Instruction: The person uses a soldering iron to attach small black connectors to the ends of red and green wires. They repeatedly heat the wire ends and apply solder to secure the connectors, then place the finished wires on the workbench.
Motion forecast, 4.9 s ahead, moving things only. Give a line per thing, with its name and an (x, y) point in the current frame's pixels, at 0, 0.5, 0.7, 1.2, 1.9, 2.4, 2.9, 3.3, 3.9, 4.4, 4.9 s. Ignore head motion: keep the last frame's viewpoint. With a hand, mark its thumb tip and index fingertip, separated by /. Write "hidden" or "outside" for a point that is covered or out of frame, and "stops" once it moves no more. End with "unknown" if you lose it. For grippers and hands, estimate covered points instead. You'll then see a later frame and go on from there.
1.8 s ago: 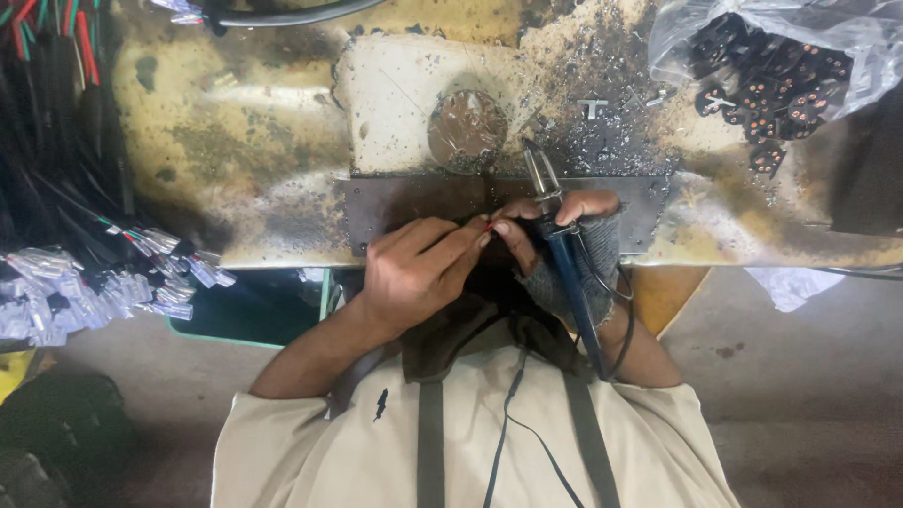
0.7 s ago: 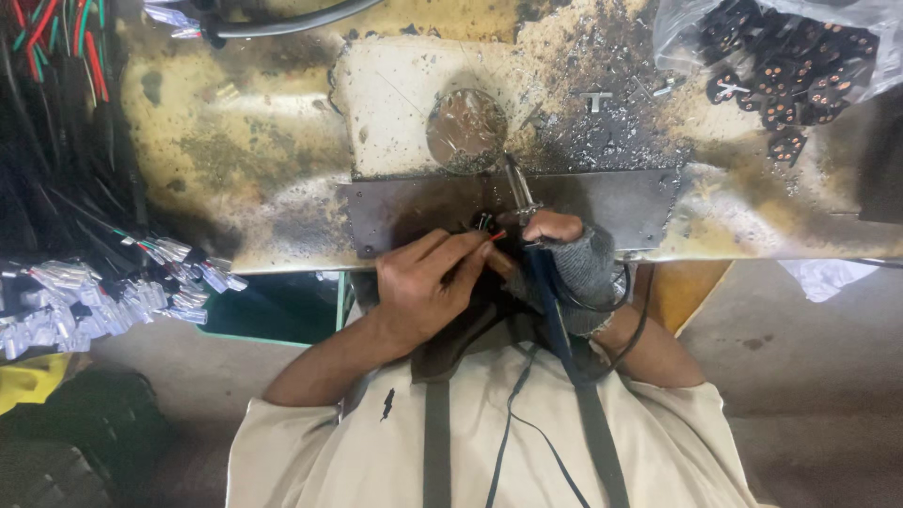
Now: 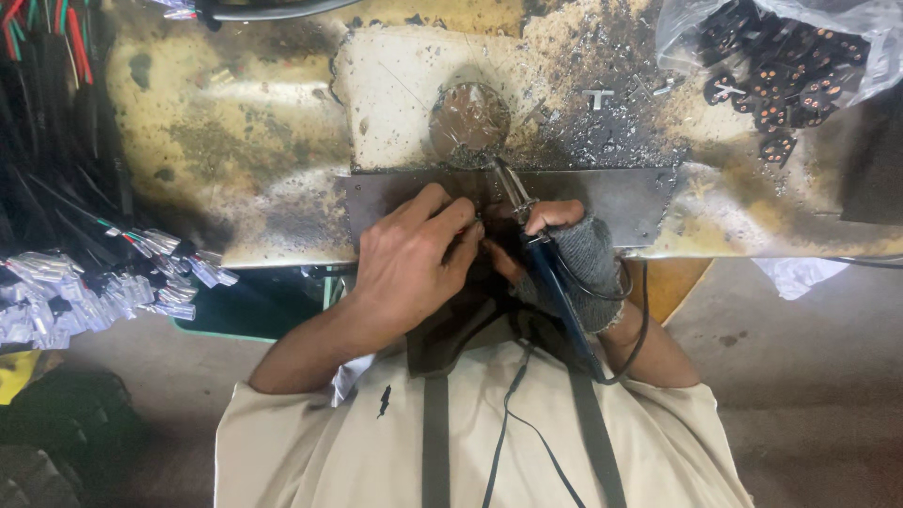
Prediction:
blue-handled soldering iron: (542, 261) (555, 306) (551, 311) (556, 314) (569, 312) (577, 302) (580, 281) (741, 172) (594, 265) (662, 226) (567, 237)
black cable with red and green wires: (460, 234) (466, 232) (466, 232) (469, 232) (468, 234) (468, 232) (466, 231) (469, 230) (468, 229) (472, 222) (473, 221)
right hand: (500, 241)/(536, 225) (534, 270)/(548, 263) (523, 284)/(540, 280) (533, 282)/(550, 279) (544, 279)/(556, 274) (549, 274)/(563, 263) (546, 278)/(566, 248) (754, 107)/(777, 104) (594, 225)/(582, 210) (609, 215)/(644, 183) (510, 211)/(555, 203)

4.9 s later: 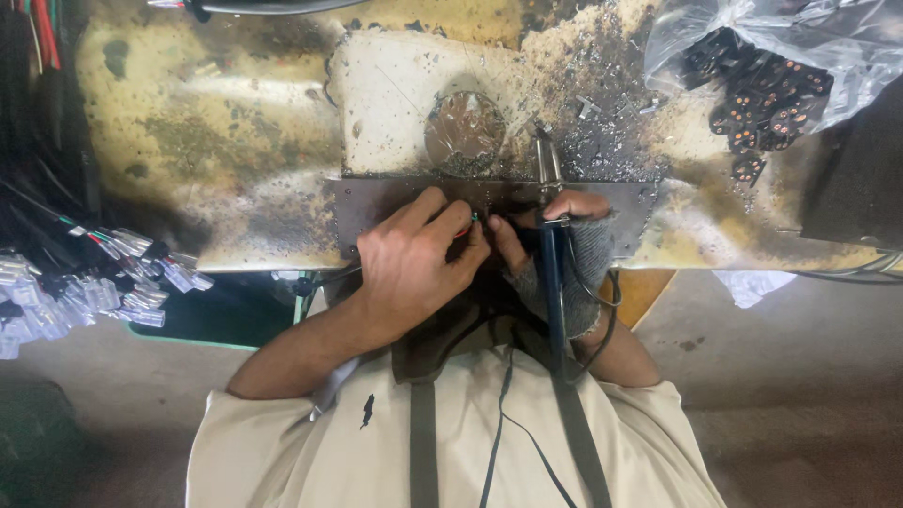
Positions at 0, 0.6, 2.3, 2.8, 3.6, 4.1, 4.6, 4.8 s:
blue-handled soldering iron: (553, 247) (549, 249) (549, 249) (579, 249) (563, 241) (569, 245) (563, 254) (561, 253)
black cable with red and green wires: hidden hidden hidden (502, 234) (478, 236) (474, 235) (459, 230) (459, 233)
right hand: (497, 220)/(543, 213) (495, 217)/(529, 213) (513, 230)/(537, 212) (517, 228)/(531, 215) (502, 233)/(554, 201) (500, 231)/(506, 227) (505, 223)/(526, 219) (501, 221)/(534, 221)

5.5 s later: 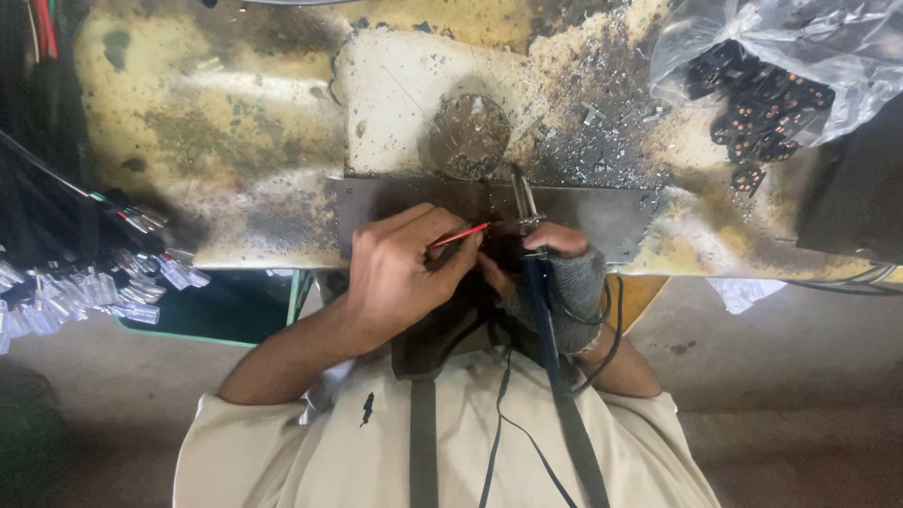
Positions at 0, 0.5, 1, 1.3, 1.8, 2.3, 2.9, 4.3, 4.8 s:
blue-handled soldering iron: (538, 279) (540, 323) (557, 321) (543, 325) (560, 321) (563, 318) (533, 299) (559, 272) (555, 271)
black cable with red and green wires: (454, 238) (463, 247) (468, 245) (466, 245) (467, 245) (467, 243) (467, 241) (482, 239) (446, 218)
small round black connector: (479, 232) (479, 232) (479, 232) (479, 232) (479, 232) (479, 232) (479, 232) (494, 249) (484, 233)
left hand: (472, 233)/(461, 233) (476, 244)/(465, 240) (478, 248)/(466, 238) (476, 248)/(466, 242) (475, 247)/(463, 245) (475, 246)/(463, 244) (476, 243)/(460, 242) (478, 242)/(475, 233) (462, 201)/(450, 204)
right hand: (494, 257)/(530, 237) (516, 285)/(535, 283) (528, 277)/(548, 278) (521, 287)/(535, 292) (534, 287)/(552, 287) (541, 287)/(557, 283) (505, 291)/(495, 283) (494, 240)/(498, 240) (494, 245)/(542, 233)

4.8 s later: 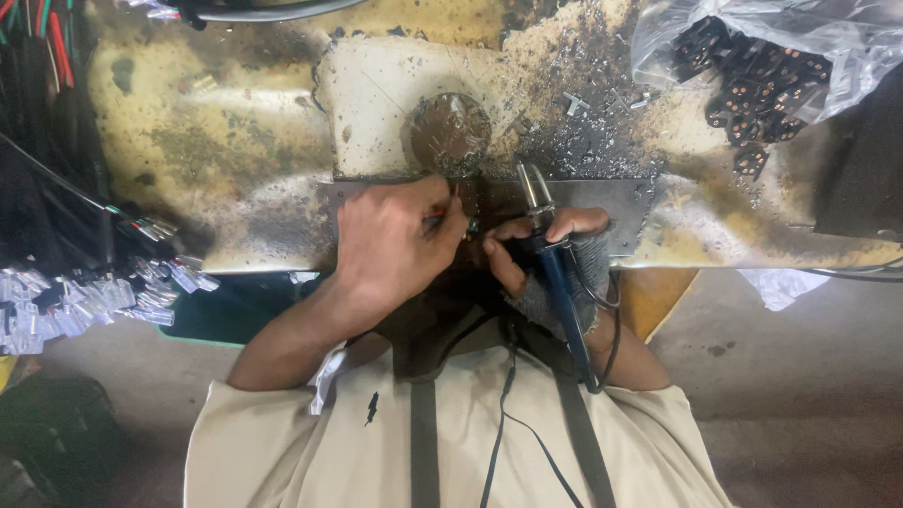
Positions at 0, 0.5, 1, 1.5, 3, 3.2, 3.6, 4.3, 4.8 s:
blue-handled soldering iron: (553, 265) (517, 269) (527, 267) (562, 313) (559, 308) (558, 318) (559, 305) (730, 130) (621, 236)
black cable with red and green wires: (439, 216) (450, 260) (437, 239) stops
left hand: (454, 199)/(442, 202) (461, 258)/(462, 254) (456, 235)/(444, 233) (466, 236)/(446, 240) stops
right hand: (490, 242)/(537, 228) (466, 252)/(500, 242) (514, 223)/(482, 234) (539, 274)/(551, 276) (526, 279)/(540, 274) (535, 275)/(548, 271) (526, 280)/(542, 274) (700, 79)/(757, 57) (577, 194)/(630, 189)

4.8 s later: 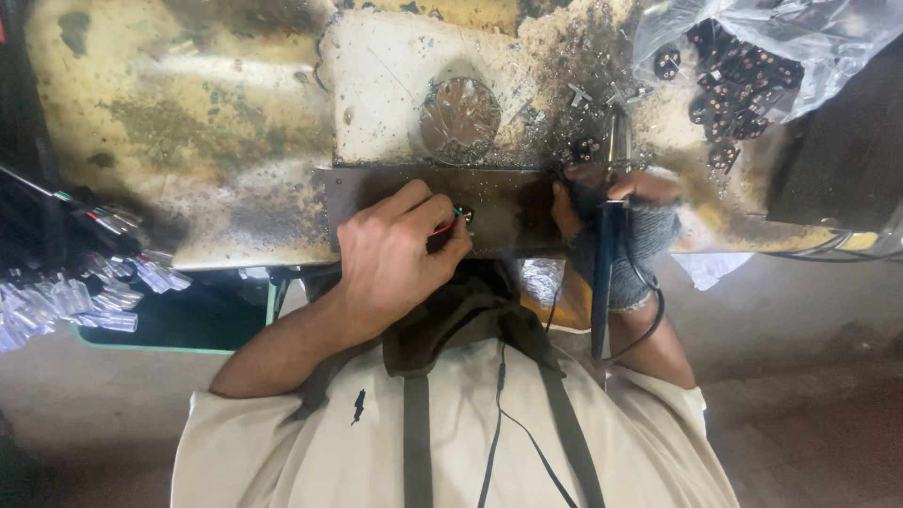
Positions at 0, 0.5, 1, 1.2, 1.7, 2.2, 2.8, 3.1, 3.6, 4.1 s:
blue-handled soldering iron: (608, 226) (623, 182) (578, 217) (556, 236) (538, 248) (525, 249) (532, 255) (538, 246) (560, 233) (538, 238)
black cable with red and green wires: (443, 227) (443, 228) (445, 226) (447, 227) (448, 228) (442, 223) (216, 106) (62, 25) stops
black cable with red and green wires: hidden hidden hidden hidden hidden hidden hidden hidden (477, 241) (465, 215)
small round black connector: hidden hidden (541, 174) hidden hidden hidden (476, 210) (465, 204) stops
left hand: (464, 222)/(441, 228) (462, 224)/(443, 229) (464, 220)/(444, 227) (464, 225)/(444, 228) (460, 222)/(441, 228) (442, 233)/(414, 209) (18, 168)/outside (138, 213)/(142, 196) (466, 278)/(445, 281) (456, 225)/(449, 216)
right hand: (565, 185)/(620, 181) (551, 182)/(628, 115) (531, 193)/(573, 169) (499, 224)/(548, 201) (487, 223)/(537, 208) (493, 226)/(494, 214) (483, 230)/(494, 210) (497, 225)/(536, 205) (497, 235)/(537, 206) (479, 218)/(485, 213)

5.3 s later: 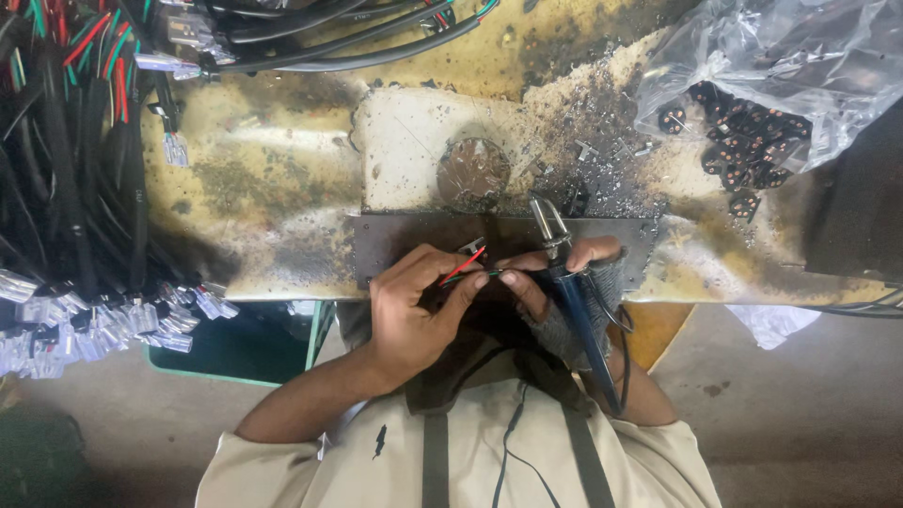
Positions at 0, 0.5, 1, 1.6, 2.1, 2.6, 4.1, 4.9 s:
blue-handled soldering iron: (570, 294) (568, 289) (520, 298) (558, 305) (558, 340) (555, 342) (588, 304) (569, 301)
black cable with red and green wires: (460, 271) (475, 283) (459, 231) (473, 266) (475, 258) (476, 261) (476, 259) (497, 262)
left hand: (478, 275)/(467, 265) (483, 275)/(476, 264) (468, 233)/(455, 238) (483, 266)/(475, 257) (486, 260)/(474, 252) (487, 262)/(474, 254) (485, 263)/(470, 254) (491, 266)/(485, 258)
right hand: (507, 273)/(507, 270) (507, 270)/(510, 268) (476, 291)/(505, 282) (527, 287)/(569, 258) (531, 314)/(547, 314) (535, 310)/(544, 307) (540, 288)/(562, 270) (517, 260)/(515, 258)

